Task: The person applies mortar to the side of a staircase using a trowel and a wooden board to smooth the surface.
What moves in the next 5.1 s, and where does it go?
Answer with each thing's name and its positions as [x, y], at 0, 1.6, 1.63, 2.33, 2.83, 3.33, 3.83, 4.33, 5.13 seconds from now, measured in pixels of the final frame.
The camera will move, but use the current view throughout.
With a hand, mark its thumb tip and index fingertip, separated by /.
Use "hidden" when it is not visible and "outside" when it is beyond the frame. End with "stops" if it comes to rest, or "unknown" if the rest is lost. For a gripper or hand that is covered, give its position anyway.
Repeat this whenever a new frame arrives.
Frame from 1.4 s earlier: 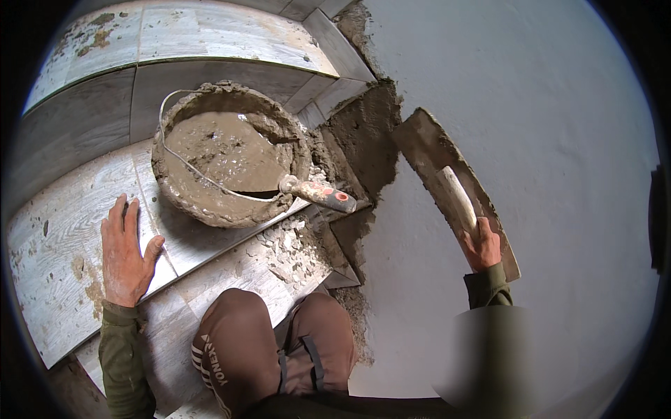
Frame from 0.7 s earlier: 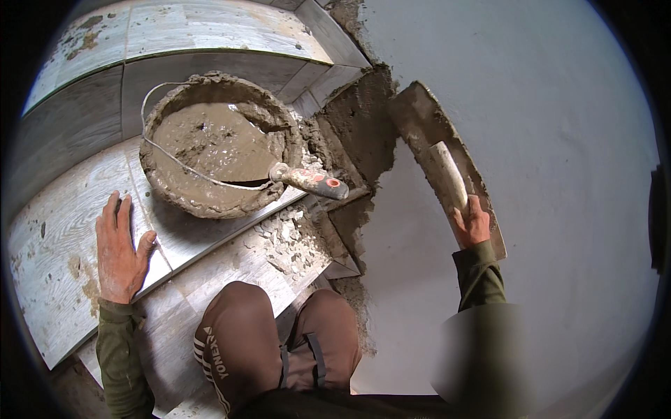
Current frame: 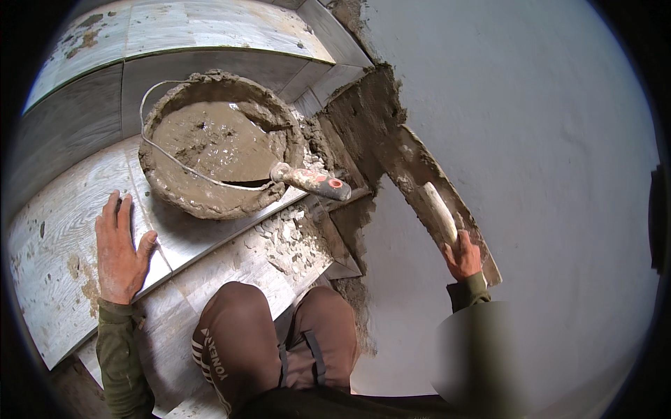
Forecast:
long wooden plastering float: [440, 206] [380, 204] [381, 203] [367, 178] [378, 196] [386, 223] [386, 238] [389, 242] [386, 201]
right hand: [446, 242]/[458, 230] [377, 240]/[391, 230] [376, 238]/[390, 229] [364, 211]/[378, 207] [375, 233]/[388, 225] [383, 263]/[398, 254] [382, 277]/[397, 268] [385, 280]/[399, 273] [380, 242]/[395, 233]

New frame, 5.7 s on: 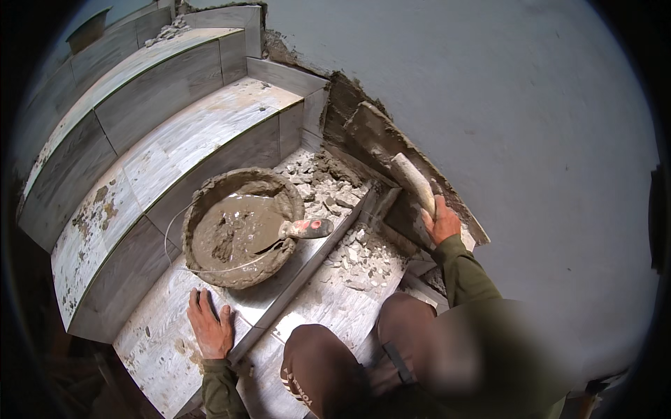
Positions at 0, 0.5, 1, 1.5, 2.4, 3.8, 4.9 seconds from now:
long wooden plastering float: [413, 176] [415, 190] [410, 184] [403, 155] [400, 152] [354, 238] [174, 155]
right hand: [425, 214]/[436, 199] [427, 227]/[437, 212] [425, 221]/[435, 206] [414, 199]/[427, 186] [408, 196]/[422, 186] [374, 264]/[382, 253] [188, 146]/[191, 133]

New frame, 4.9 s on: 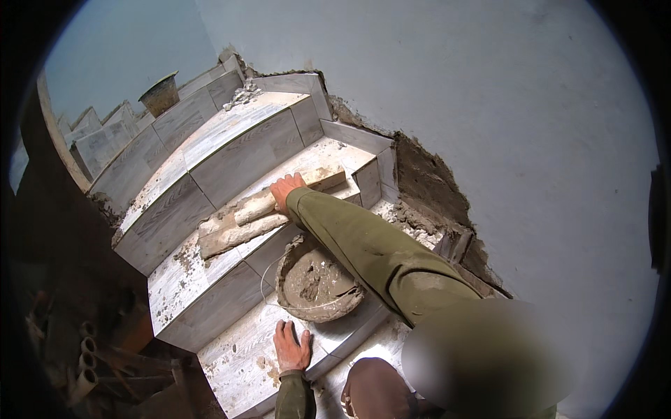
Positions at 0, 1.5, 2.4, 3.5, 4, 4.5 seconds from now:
long wooden plastering float: [266, 212] [283, 204] stops
metal trowel with red and black handle: hidden [370, 262] [480, 241] [486, 225] [477, 209] [476, 200]
right hand: [277, 205]/[279, 193] [391, 275]/[386, 257] [481, 260]/[484, 253] [490, 242]/[492, 236] [482, 228]/[485, 222] [480, 219]/[482, 212]

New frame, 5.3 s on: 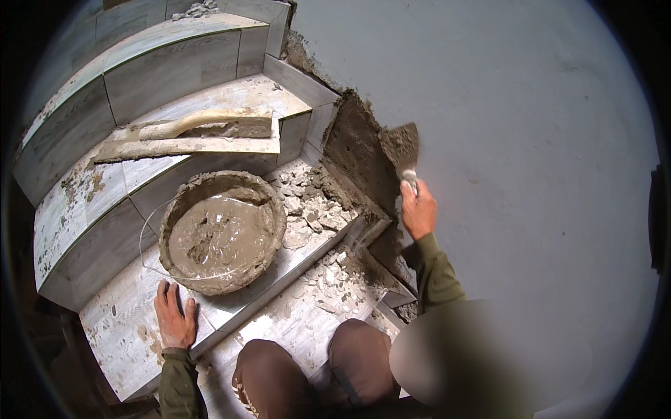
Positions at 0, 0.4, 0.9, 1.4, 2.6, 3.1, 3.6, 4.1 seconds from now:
metal trowel with red and black handle: [405, 162] [392, 135] [386, 127] [379, 110] [343, 176] [340, 181] [335, 263] [325, 265]
right hand: [404, 182]/[409, 177] [396, 161]/[402, 159] [387, 144]/[393, 145] [379, 132]/[386, 132] [344, 185]/[350, 182] [335, 197]/[337, 198] [324, 274]/[323, 276] [315, 277]/[314, 278]

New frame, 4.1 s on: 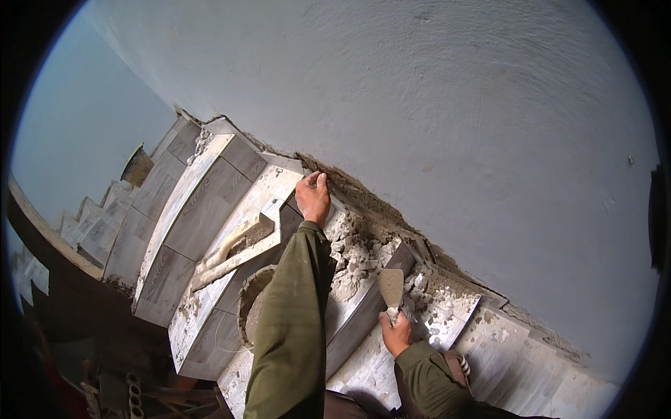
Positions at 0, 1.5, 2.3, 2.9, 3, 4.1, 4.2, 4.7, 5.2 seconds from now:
metal trowel with red and black handle: [392, 299] [387, 300] [401, 276] [443, 247] [446, 248] [460, 220] [465, 225] [454, 212] [445, 236]
left hand: [322, 175]/[317, 174] [318, 175]/[315, 177] [353, 336]/[349, 331] [277, 377]/[268, 375] stops
right hand: [381, 315]/[386, 313] [377, 315]/[383, 315] [398, 294]/[404, 293] [447, 266]/[455, 257] [450, 268]/[457, 258] [464, 243]/[471, 236] [469, 248]/[477, 245] [457, 239]/[463, 234] [449, 256]/[457, 247]

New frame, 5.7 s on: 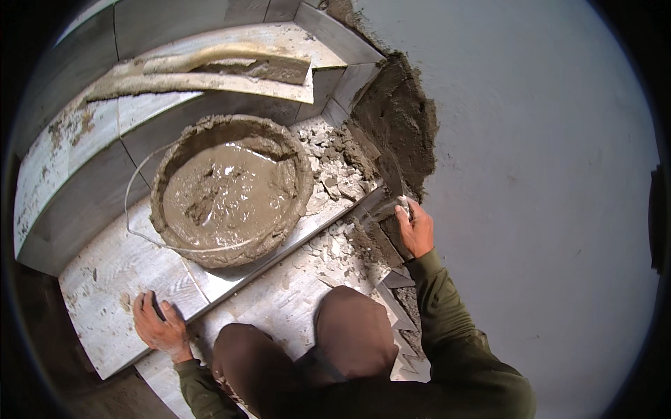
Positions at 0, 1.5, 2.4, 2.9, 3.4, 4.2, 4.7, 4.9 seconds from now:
metal trowel with red and black handle: [397, 189] [362, 152] [390, 107] [381, 119] [256, 151] [235, 190] [242, 170] [298, 157]
right hand: [400, 209]/[404, 199] [363, 158]/[367, 152] [388, 121]/[391, 114] [385, 143]/[380, 139] [303, 150]/[294, 130] [260, 190]/[260, 166] [277, 186]/[277, 161] [331, 179]/[332, 157]

